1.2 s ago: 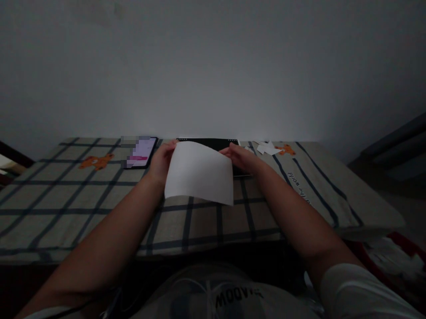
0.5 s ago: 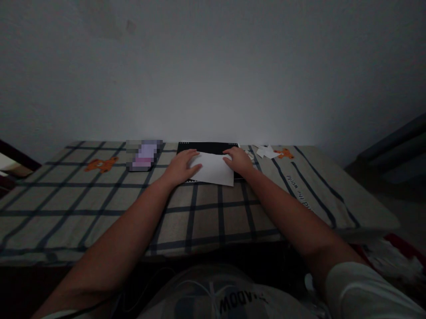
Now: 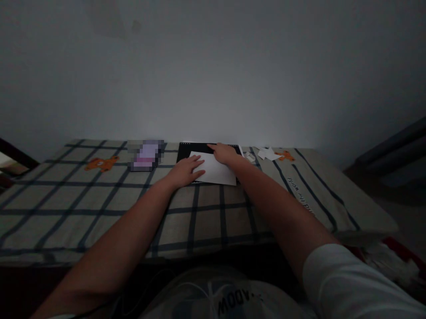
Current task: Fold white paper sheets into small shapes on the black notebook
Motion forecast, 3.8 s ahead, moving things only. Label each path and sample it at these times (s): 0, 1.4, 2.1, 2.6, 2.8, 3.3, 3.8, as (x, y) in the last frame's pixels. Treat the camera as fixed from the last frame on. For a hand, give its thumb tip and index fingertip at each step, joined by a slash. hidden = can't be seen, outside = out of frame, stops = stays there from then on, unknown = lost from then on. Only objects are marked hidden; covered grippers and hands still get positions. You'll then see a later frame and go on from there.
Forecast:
white paper sheet: (212, 167) (216, 170) (209, 162) (209, 160) (208, 160) (207, 159) (204, 156)
left hand: (204, 172)/(203, 161) (206, 176)/(204, 162) (198, 166)/(196, 160) (201, 160)/(201, 160) (197, 156)/(194, 155) (205, 153)/(204, 150) (201, 153)/(198, 151)
right hand: (214, 150)/(207, 145) (232, 157)/(232, 156) (221, 181)/(215, 169) (219, 168)/(221, 173) (219, 163)/(221, 167) (211, 162)/(214, 161) (215, 154)/(219, 162)

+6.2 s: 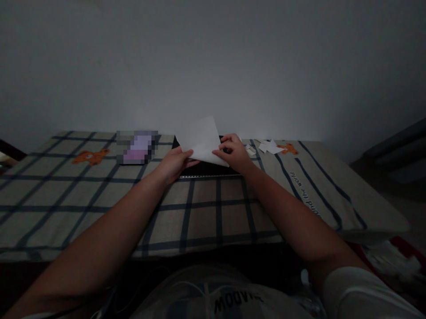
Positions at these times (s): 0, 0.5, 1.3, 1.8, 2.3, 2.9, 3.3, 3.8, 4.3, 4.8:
left hand: (194, 152)/(196, 146) (202, 152)/(202, 150) (197, 150)/(193, 147) (197, 148)/(190, 149) (191, 143)/(187, 148) (183, 140)/(181, 144) (199, 154)/(198, 147) (209, 167)/(212, 163) (209, 168)/(213, 164) (212, 164)/(210, 163)
right hand: (212, 153)/(218, 153) (215, 147)/(220, 148) (212, 150)/(215, 152) (213, 152)/(213, 154) (213, 153)/(214, 156) (213, 154)/(216, 160) (216, 152)/(217, 160) (218, 157)/(217, 150) (222, 154)/(214, 145) (223, 153)/(215, 140)

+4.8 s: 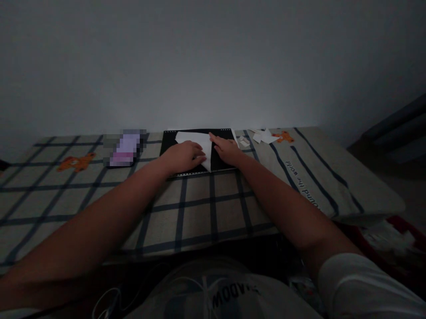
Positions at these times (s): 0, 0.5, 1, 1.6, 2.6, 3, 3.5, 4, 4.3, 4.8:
left hand: (205, 160)/(204, 158) (205, 161)/(208, 152) (204, 162)/(207, 153) (204, 161)/(208, 153) (209, 166)/(208, 152) (210, 165)/(209, 152) (210, 166)/(208, 152) (210, 165)/(208, 151) (210, 166)/(208, 150) (211, 169)/(209, 151)
right hand: (216, 147)/(208, 134) (215, 147)/(208, 134) (214, 149)/(207, 143) (214, 149)/(207, 141) (211, 149)/(206, 145) (214, 148)/(206, 141) (216, 147)/(208, 135) (215, 148)/(207, 136) (213, 149)/(206, 142) (213, 149)/(206, 143)

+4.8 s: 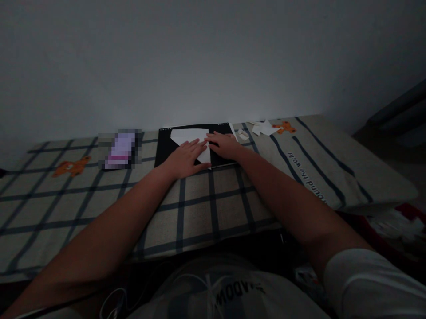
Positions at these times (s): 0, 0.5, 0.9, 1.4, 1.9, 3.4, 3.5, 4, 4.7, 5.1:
left hand: (210, 166)/(207, 147) (207, 160)/(201, 144) (207, 162)/(202, 142) (208, 164)/(201, 143) (208, 164)/(202, 143) (204, 156)/(201, 142) (204, 156)/(201, 142) (204, 157)/(202, 143) (206, 160)/(202, 142) (208, 161)/(202, 140)
right hand: (211, 145)/(203, 140) (209, 141)/(203, 139) (207, 148)/(198, 145) (208, 147)/(198, 137) (206, 148)/(202, 144) (207, 149)/(198, 128) (208, 148)/(200, 126) (206, 150)/(196, 137) (206, 152)/(196, 142) (205, 152)/(200, 147)

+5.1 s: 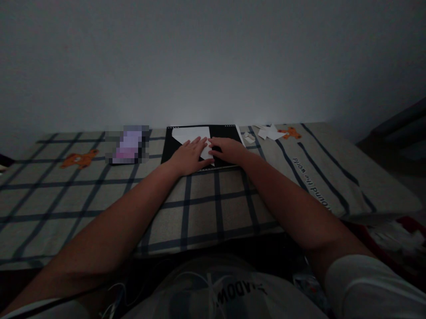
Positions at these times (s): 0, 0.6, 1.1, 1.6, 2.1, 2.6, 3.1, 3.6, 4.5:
left hand: (213, 161)/(207, 141) (212, 160)/(207, 140) (214, 161)/(206, 140) (205, 154)/(197, 139) (192, 146)/(181, 134) (196, 149)/(194, 137) (207, 156)/(195, 139) (215, 163)/(194, 139) (191, 145)/(180, 136)

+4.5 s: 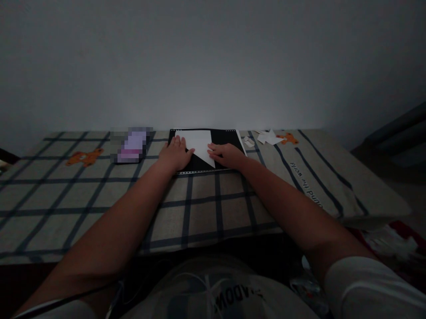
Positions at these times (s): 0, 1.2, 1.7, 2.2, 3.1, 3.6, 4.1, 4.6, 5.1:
white paper sheet: (198, 143) (199, 142) (199, 143) (200, 143) (206, 149) stops
left hand: (193, 148)/(183, 138) (202, 154)/(200, 143) (185, 144)/(186, 141) (198, 150)/(190, 152) (203, 153)/(195, 139) (197, 149)/(195, 143) (196, 149)/(192, 140) (197, 150)/(196, 141) (207, 164)/(195, 142)

